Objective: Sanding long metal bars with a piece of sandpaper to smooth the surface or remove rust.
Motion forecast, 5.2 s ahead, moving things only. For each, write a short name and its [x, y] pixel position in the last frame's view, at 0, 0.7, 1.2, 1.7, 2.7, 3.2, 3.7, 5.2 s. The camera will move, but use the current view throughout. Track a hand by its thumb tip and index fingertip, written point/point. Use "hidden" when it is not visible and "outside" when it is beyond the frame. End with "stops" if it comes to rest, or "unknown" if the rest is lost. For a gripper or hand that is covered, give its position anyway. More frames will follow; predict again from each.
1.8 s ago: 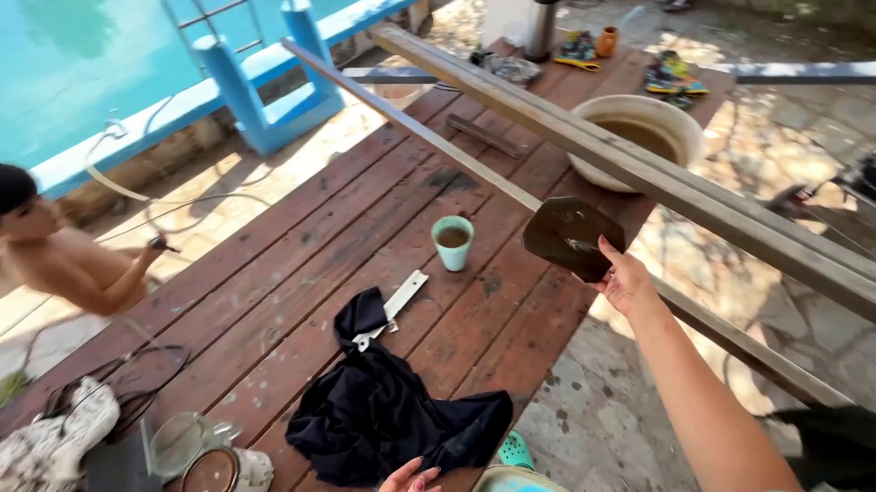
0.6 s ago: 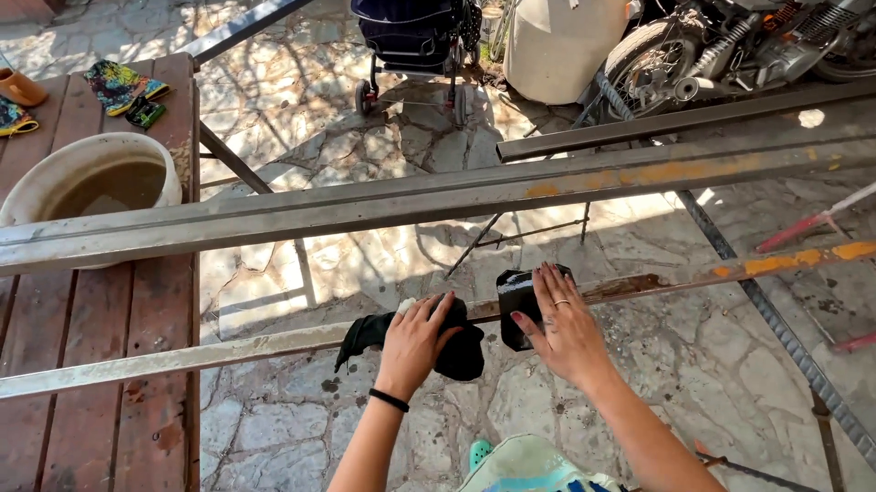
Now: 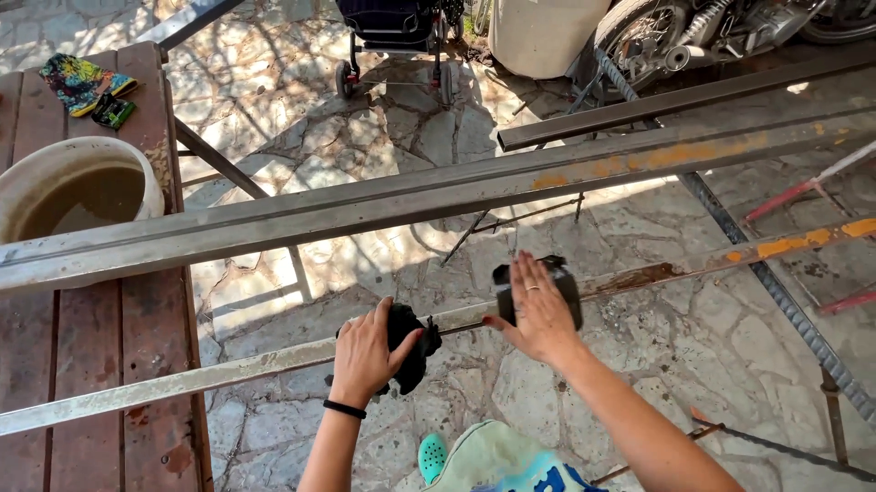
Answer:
dark sheet of sandpaper: [537, 292] [491, 316] [562, 284] [515, 298] [579, 306] [648, 282] [676, 269] [670, 266]
small black rag: [400, 347] [399, 336] [401, 338] [399, 340] [405, 339] [466, 326] stops
left hand: [419, 331]/[389, 299] [416, 350]/[385, 324] [415, 350]/[384, 325] [417, 351]/[384, 324] [420, 354]/[388, 322] [480, 342]/[449, 303] [482, 339]/[446, 290] [479, 335]/[439, 306]
right hand: [484, 315]/[514, 258] [444, 354]/[482, 294] [511, 299]/[558, 259] [447, 310]/[495, 259] [524, 341]/[570, 282] [592, 318]/[636, 263] [616, 306]/[661, 246] [614, 289]/[651, 238]

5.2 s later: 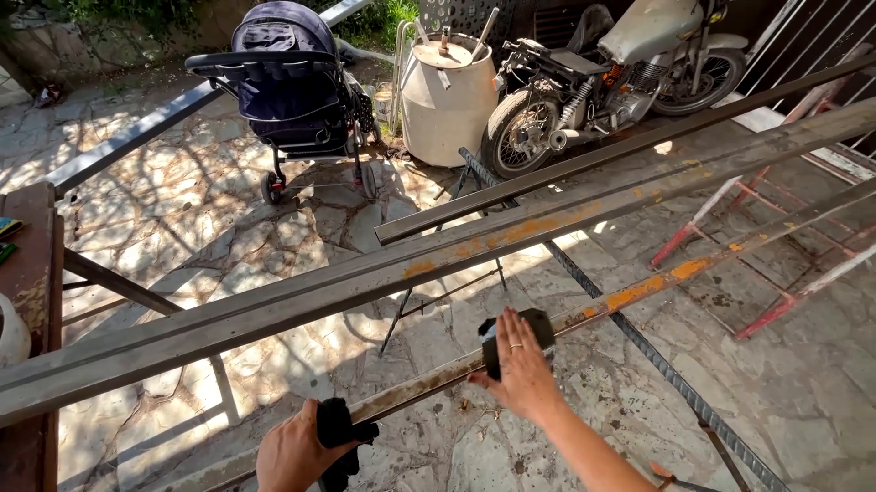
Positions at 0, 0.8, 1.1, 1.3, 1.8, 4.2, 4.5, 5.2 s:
dark sheet of sandpaper: [516, 340] [451, 361] [425, 382] [371, 400] [383, 403] [522, 347] [516, 352] [544, 341]
right hand: [468, 372]/[500, 315] [395, 383]/[442, 333] [372, 420]/[415, 359] [312, 446]/[343, 373] [329, 456]/[375, 380] [483, 400]/[511, 330] [480, 408]/[505, 339] [502, 380]/[534, 321]

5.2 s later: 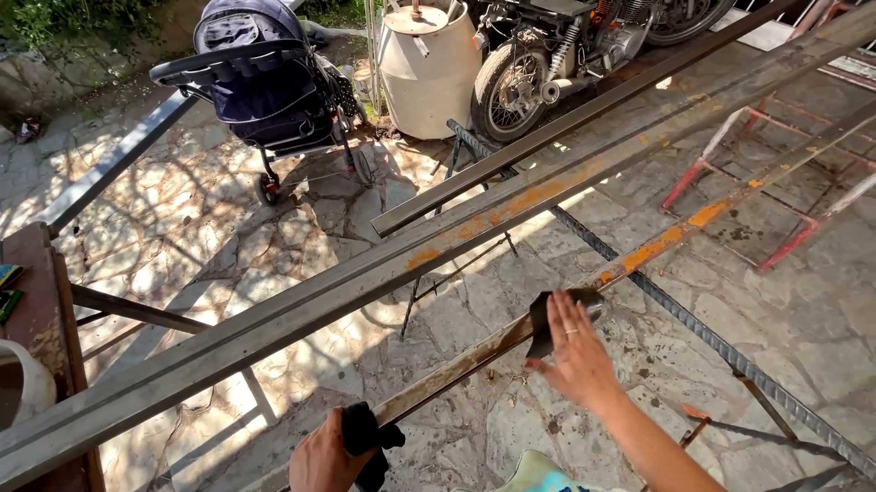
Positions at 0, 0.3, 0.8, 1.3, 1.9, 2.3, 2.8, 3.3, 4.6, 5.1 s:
dark sheet of sandpaper: [561, 316] [442, 382] [391, 408] [407, 404] [504, 328] [586, 294] [613, 269] [584, 282] [583, 288] [590, 275]
small black rag: [367, 437] [367, 437] [363, 435] [366, 434] [370, 434] [388, 425] [538, 316] [389, 430] hidden hidden
left hand: [380, 445]/[345, 422] [377, 444]/[344, 422] [376, 440]/[346, 432] [381, 446]/[346, 424] [384, 447]/[347, 423] [402, 433]/[372, 409] [569, 307]/[560, 282] [394, 443]/[380, 397] unknown
right hand: [522, 362]/[547, 297] [392, 457]/[412, 361] [340, 486]/[369, 386] [353, 461]/[392, 377] [447, 356]/[493, 303] [543, 316]/[574, 269] [574, 294]/[594, 255] [539, 326]/[564, 267] [525, 312]/[572, 270] [532, 291]/[579, 251]

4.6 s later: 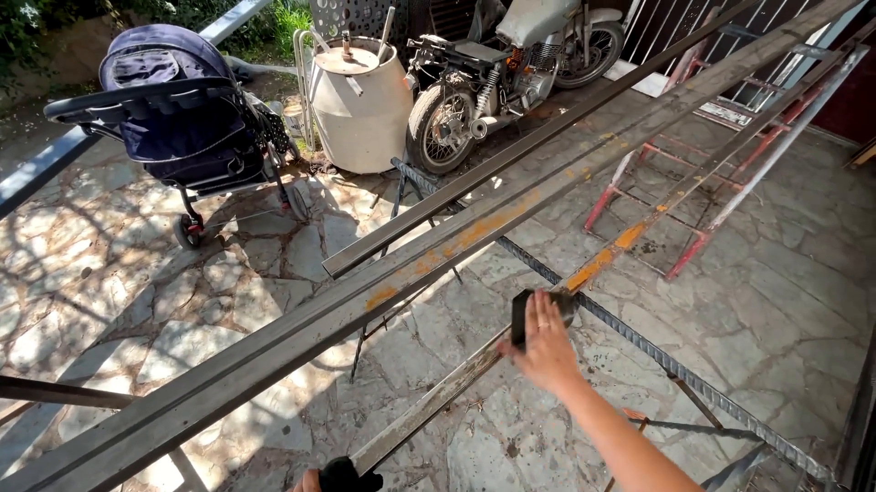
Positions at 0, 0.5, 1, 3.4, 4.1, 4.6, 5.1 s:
dark sheet of sandpaper: [541, 314] [546, 301] [486, 347] [572, 288] [571, 282] [557, 299] [511, 320]
right hand: [491, 343]/[528, 297] [495, 322]/[534, 279] [425, 387]/[453, 322] [522, 317]/[558, 274] [521, 319]/[554, 263] [499, 325]/[532, 277] [456, 361]/[486, 297]

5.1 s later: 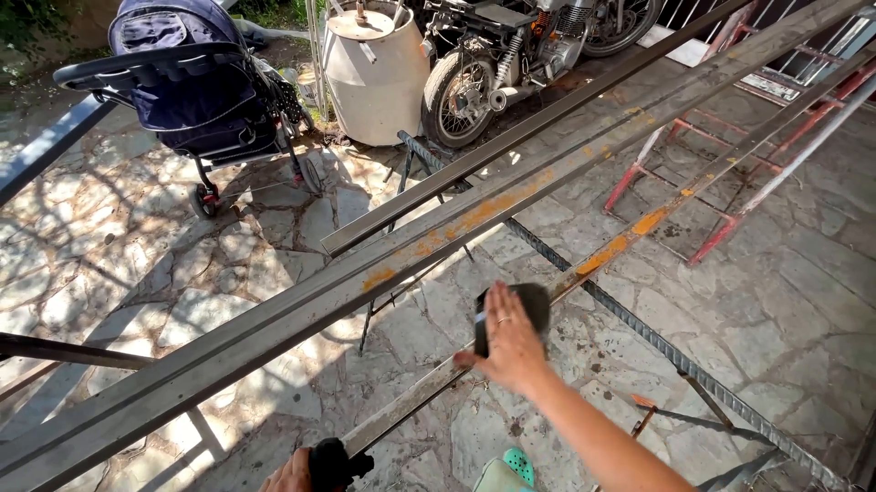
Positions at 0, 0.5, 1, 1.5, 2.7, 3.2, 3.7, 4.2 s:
dark sheet of sandpaper: [511, 316] [423, 386] [392, 418] [455, 378] [502, 348] [548, 314] [575, 283] [556, 291]
right hand: [450, 357]/[486, 289] [365, 454]/[392, 361] outside/[359, 404] [403, 441]/[440, 355] [456, 411]/[483, 329] [512, 374]/[532, 303] [539, 336]/[556, 269] [513, 331]/[529, 268]

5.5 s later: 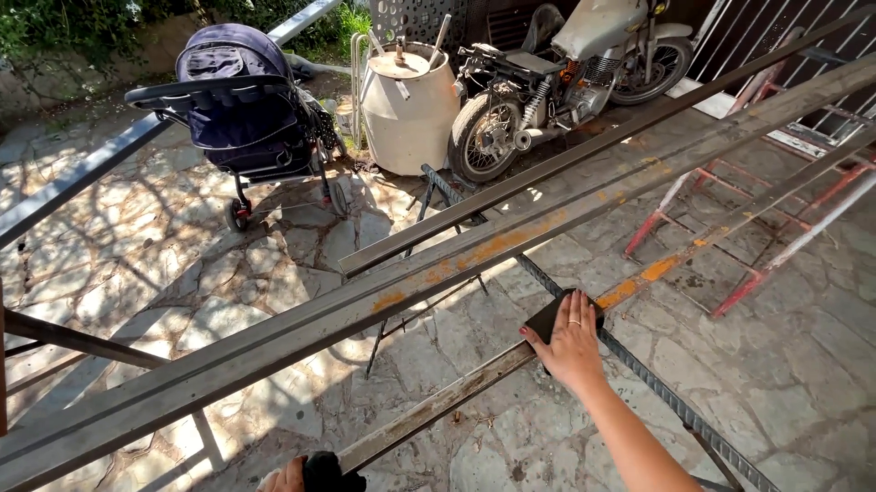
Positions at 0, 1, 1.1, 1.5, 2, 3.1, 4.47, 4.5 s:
dark sheet of sandpaper: [561, 318] [511, 340] [455, 383] [426, 409] [418, 428] [472, 364] [590, 304] [591, 305]
small black rag: [330, 474] [337, 475] [338, 474] [337, 476] [337, 475] [337, 475] [546, 340] [544, 338]
left hand: [340, 467]/[315, 462] [345, 489]/[313, 473] outside/[312, 472] [339, 491]/[314, 471] [342, 482]/[312, 476] outside/[318, 472] [544, 342]/[529, 327] [535, 336]/[526, 324]
right hand: [517, 332]/[566, 299] [463, 341]/[511, 309] [405, 401]/[448, 353] [363, 445]/[417, 371] [359, 484]/[406, 397] [421, 400]/[456, 334] [553, 305]/[586, 275] [552, 304]/[586, 274]

